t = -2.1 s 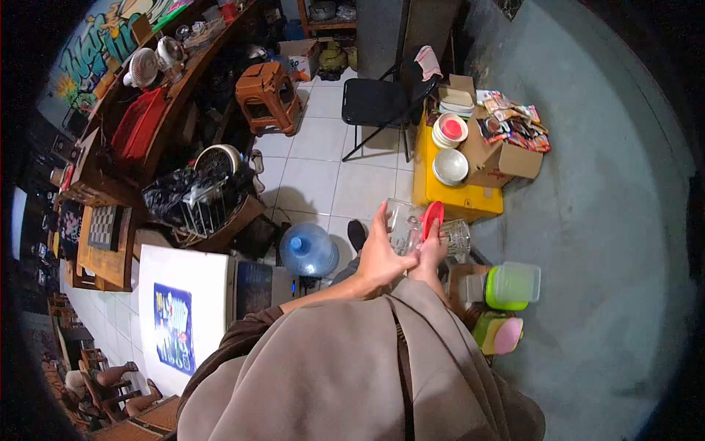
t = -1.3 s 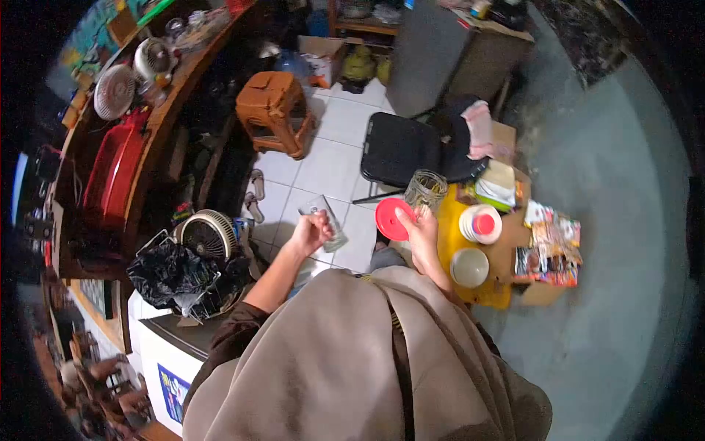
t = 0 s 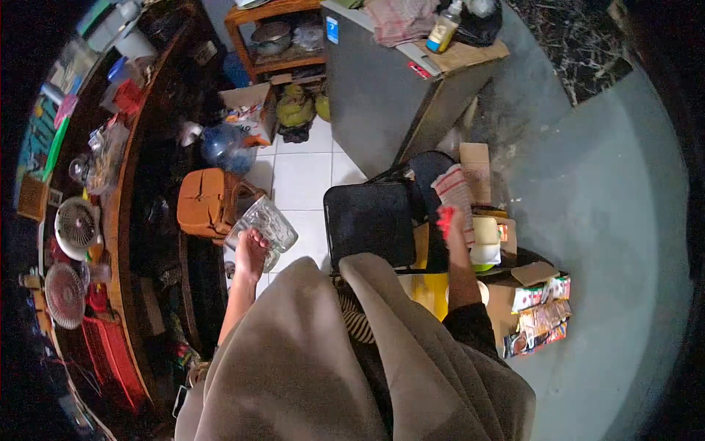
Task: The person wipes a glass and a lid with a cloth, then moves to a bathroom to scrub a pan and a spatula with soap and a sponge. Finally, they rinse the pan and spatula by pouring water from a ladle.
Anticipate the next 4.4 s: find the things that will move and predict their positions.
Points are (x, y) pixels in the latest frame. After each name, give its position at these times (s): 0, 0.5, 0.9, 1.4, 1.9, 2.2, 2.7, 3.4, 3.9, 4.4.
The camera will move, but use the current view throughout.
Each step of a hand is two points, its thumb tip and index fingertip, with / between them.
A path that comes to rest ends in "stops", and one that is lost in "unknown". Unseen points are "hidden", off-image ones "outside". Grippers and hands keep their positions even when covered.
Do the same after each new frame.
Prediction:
red round lid: (445, 219) (464, 205) (280, 255) (172, 216) (144, 211) (141, 208) (129, 218) (126, 225) (135, 230) (132, 230)
clear paneled glass mug: (251, 237) (240, 248) (210, 266) (144, 229) (129, 227) (128, 236) (124, 249) (119, 253) (127, 253) (123, 263)
clear patterned glass mug: (270, 224) (259, 230) (222, 255) (174, 232) (142, 215) (129, 207) hidden hidden (124, 226) (120, 235)
red and white striped cloth: (454, 196) (458, 188) (227, 222) (166, 203) (144, 187) (151, 182) (140, 216) (140, 219) (143, 219) (142, 191)
left hand: (247, 228)/(252, 232) (237, 237)/(242, 244) (210, 248)/(224, 248) (154, 219)/(152, 223) (136, 213)/(140, 206) (134, 216)/(137, 214) (124, 229)/(131, 222) (124, 232)/(130, 231) (126, 239)/(131, 231) (126, 241)/(129, 242)
right hand: (450, 200)/(440, 209) (452, 185)/(448, 188) (245, 255)/(246, 251) (156, 198)/(155, 195) (129, 198)/(133, 192) (129, 174)/(131, 175) (133, 220)/(124, 222) (124, 220)/(119, 213) (137, 222)/(132, 224) (129, 185)/(122, 183)

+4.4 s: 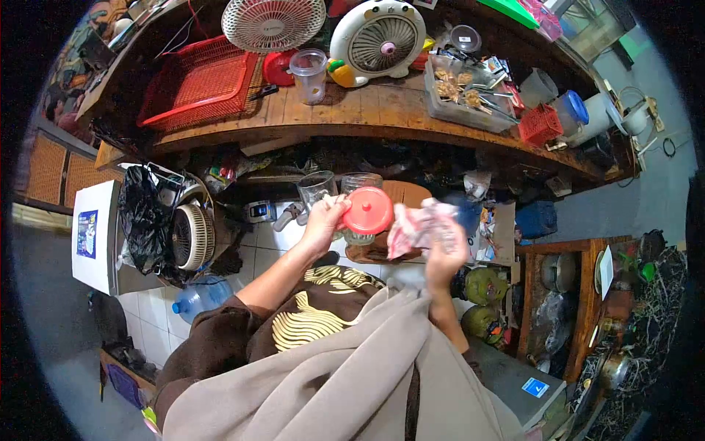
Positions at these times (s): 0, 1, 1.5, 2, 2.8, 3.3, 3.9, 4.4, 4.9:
red round lid: (367, 211) (357, 209) (343, 234) (327, 240) (223, 98) (206, 91) hidden hidden hidden
clear paneled glass mug: (317, 192) (303, 196) (291, 224) (283, 242) (166, 152) (176, 140) (323, 157) (469, 276) (493, 309)
clear patterned glass mug: (361, 187) (348, 186) (333, 206) (321, 224) (193, 142) (205, 134) (353, 209) (441, 314) (469, 343)
red and white striped cloth: (421, 228) (395, 235) (369, 250) (328, 279) (240, 109) (215, 95) (367, 191) (431, 305) (455, 325)
left hand: (350, 200)/(349, 209) (338, 197)/(339, 210) (327, 214)/(328, 227) (321, 254)/(321, 258) (179, 152)/(189, 161) (192, 141)/(199, 154) (328, 220)/(318, 213) (424, 305)/(430, 302) (450, 337)/(457, 332)
right hand: (434, 230)/(439, 215) (403, 240)/(393, 222) (374, 264)/(368, 235) (328, 255)/(326, 237) (223, 90)/(224, 89) (219, 78)/(226, 59) (369, 201)/(366, 193) (415, 311)/(414, 299) (441, 328)/(440, 316)

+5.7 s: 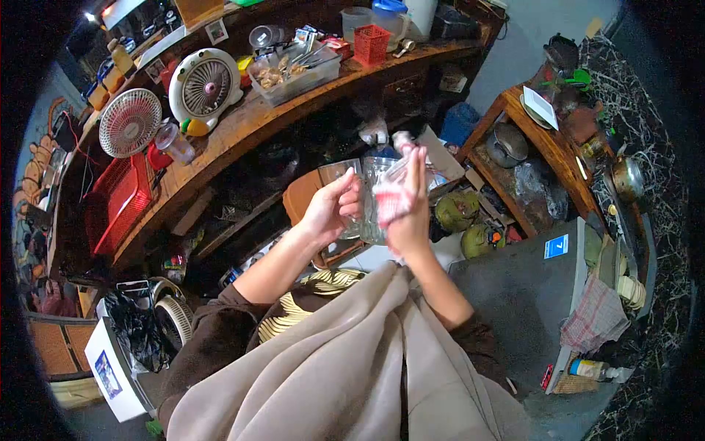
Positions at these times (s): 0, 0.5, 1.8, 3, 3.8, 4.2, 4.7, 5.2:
clear paneled glass mug: (342, 187) (331, 166) (301, 159) (323, 133) (341, 132) (357, 126) (488, 165) (488, 154)
clear patterned glass mug: (380, 198) (380, 174) (352, 191) (353, 199) (351, 209) (368, 194) (448, 212) (477, 187)
red and white striped cloth: (394, 190) (388, 187) (380, 237) (377, 162) (352, 207) (388, 180) (540, 159) (490, 159)
left hand: (347, 170)/(353, 187) (339, 162)/(343, 184) (326, 151)/(331, 156) (365, 171)/(343, 163) (368, 183)/(364, 170) (373, 149)/(370, 158) (473, 202)/(466, 193) (484, 172)/(486, 166)
right hand: (390, 186)/(415, 150) (368, 214)/(381, 171) (391, 207)/(385, 200) (394, 178)/(390, 169) (340, 200)/(338, 193) (381, 208)/(390, 188) (537, 177)/(541, 156) (482, 164)/(471, 154)

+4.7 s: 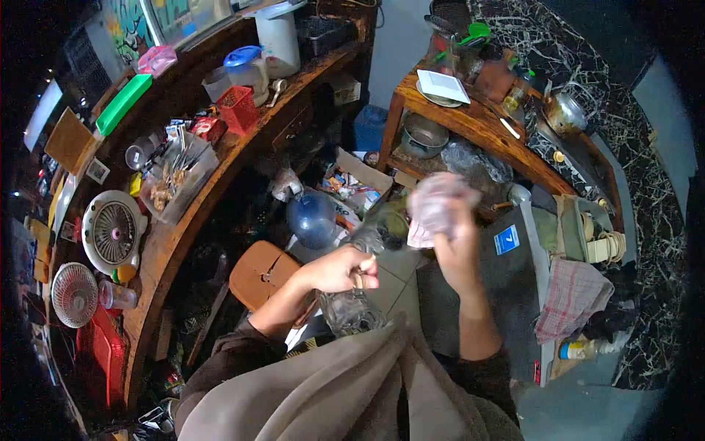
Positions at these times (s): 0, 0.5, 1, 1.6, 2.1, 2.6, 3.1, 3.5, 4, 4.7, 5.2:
clear paneled glass mug: (380, 232) (380, 212) (348, 118) (365, 86) (370, 64) (375, 70) (372, 71) (362, 77) (351, 100) (406, 89) (320, 79)
clear patterned glass mug: (350, 309) (377, 261) (352, 152) (363, 113) (370, 104) (345, 94) (332, 95) (334, 98) (374, 101) (431, 129) (349, 96)
red and white striped cloth: (438, 206) (384, 214) (363, 119) (403, 73) (377, 74) (377, 51) (366, 75) (380, 104) (379, 55) (413, 83) (358, 109)
left hand: (375, 284)/(364, 277) (381, 236)/(380, 230) (349, 135)/(346, 131) (356, 91)/(351, 100) (372, 75)/(370, 91) (346, 68)/(355, 87) (332, 67)/(340, 83) (327, 79)/(339, 86) (362, 97)/(367, 89) (422, 102)/(419, 117) (329, 81)/(333, 89)
right hand: (440, 230)/(439, 202) (376, 228)/(360, 221) (370, 125)/(361, 126) (414, 61)/(411, 66) (389, 55)/(383, 46) (383, 50)/(376, 41) (373, 67)/(355, 69) (387, 94)/(375, 94) (382, 62)/(377, 49) (425, 81)/(412, 77) (345, 97)/(340, 105)

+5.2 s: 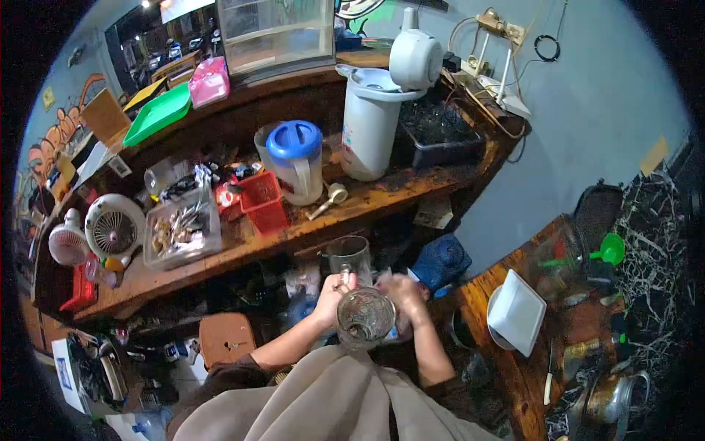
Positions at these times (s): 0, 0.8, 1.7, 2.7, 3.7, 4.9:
clear paneled glass mug: (349, 262) (351, 178) (368, 174) (363, 158) (407, 110) (410, 92)
clear patterned glass mug: (365, 318) (357, 218) (376, 207) (377, 190) (435, 130) (430, 109)
red and white striped cloth: (391, 303) hidden (448, 151) (425, 128) (449, 140) (440, 147)
large white pump thermos: (371, 123) (354, 108) stops
left hand: (356, 278)/(356, 289) (350, 186)/(349, 200) (363, 177)/(364, 191) (363, 163)/(366, 179) (427, 119)/(428, 113) (419, 102)/(417, 108)
right hand: (386, 281)/(379, 279) (351, 143)/(382, 124) (430, 137)/(434, 138) (406, 117)/(408, 120) (440, 136)/(448, 136) (416, 127)/(417, 132)

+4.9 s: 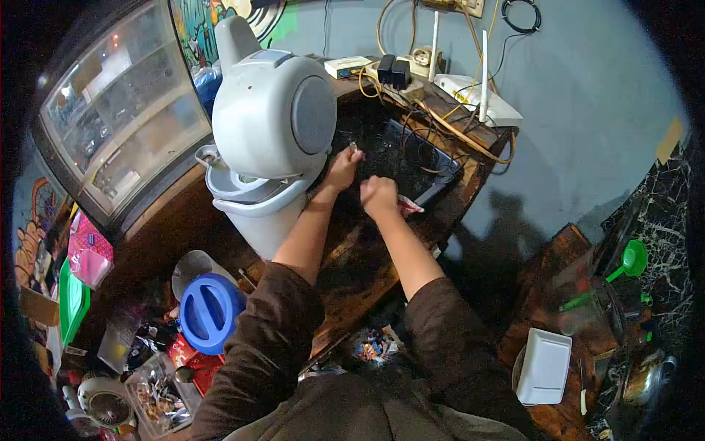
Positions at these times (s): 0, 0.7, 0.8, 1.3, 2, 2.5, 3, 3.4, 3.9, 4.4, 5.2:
clear patterned glass mug: (380, 154) (378, 154) (377, 157) (380, 158) (379, 151) hidden hidden hidden (360, 128) (449, 207) (393, 178)
red and white striped cloth: (409, 205) (412, 211) (412, 212) (412, 212) (412, 211) hidden hidden hidden hidden (452, 250) (400, 217)
left hand: (361, 151)/(361, 158) (355, 129)/(350, 141) (352, 130)/(347, 144) (360, 137)/(360, 148) (362, 145)/(360, 149) (347, 154)/(347, 154) (346, 155)/(345, 157) (351, 154)/(350, 151) (342, 161)/(339, 154) (373, 177)/(356, 176) (347, 155)/(345, 152)
right hand: (367, 187)/(371, 192) (375, 192)/(375, 194) (373, 193)/(375, 195) (372, 194)/(374, 193) (370, 187)/(373, 184) (363, 152)/(362, 154) (351, 156)/(354, 157) (330, 145)/(347, 121) (349, 135)/(366, 137) (452, 222)/(462, 226) (406, 166)/(412, 187)

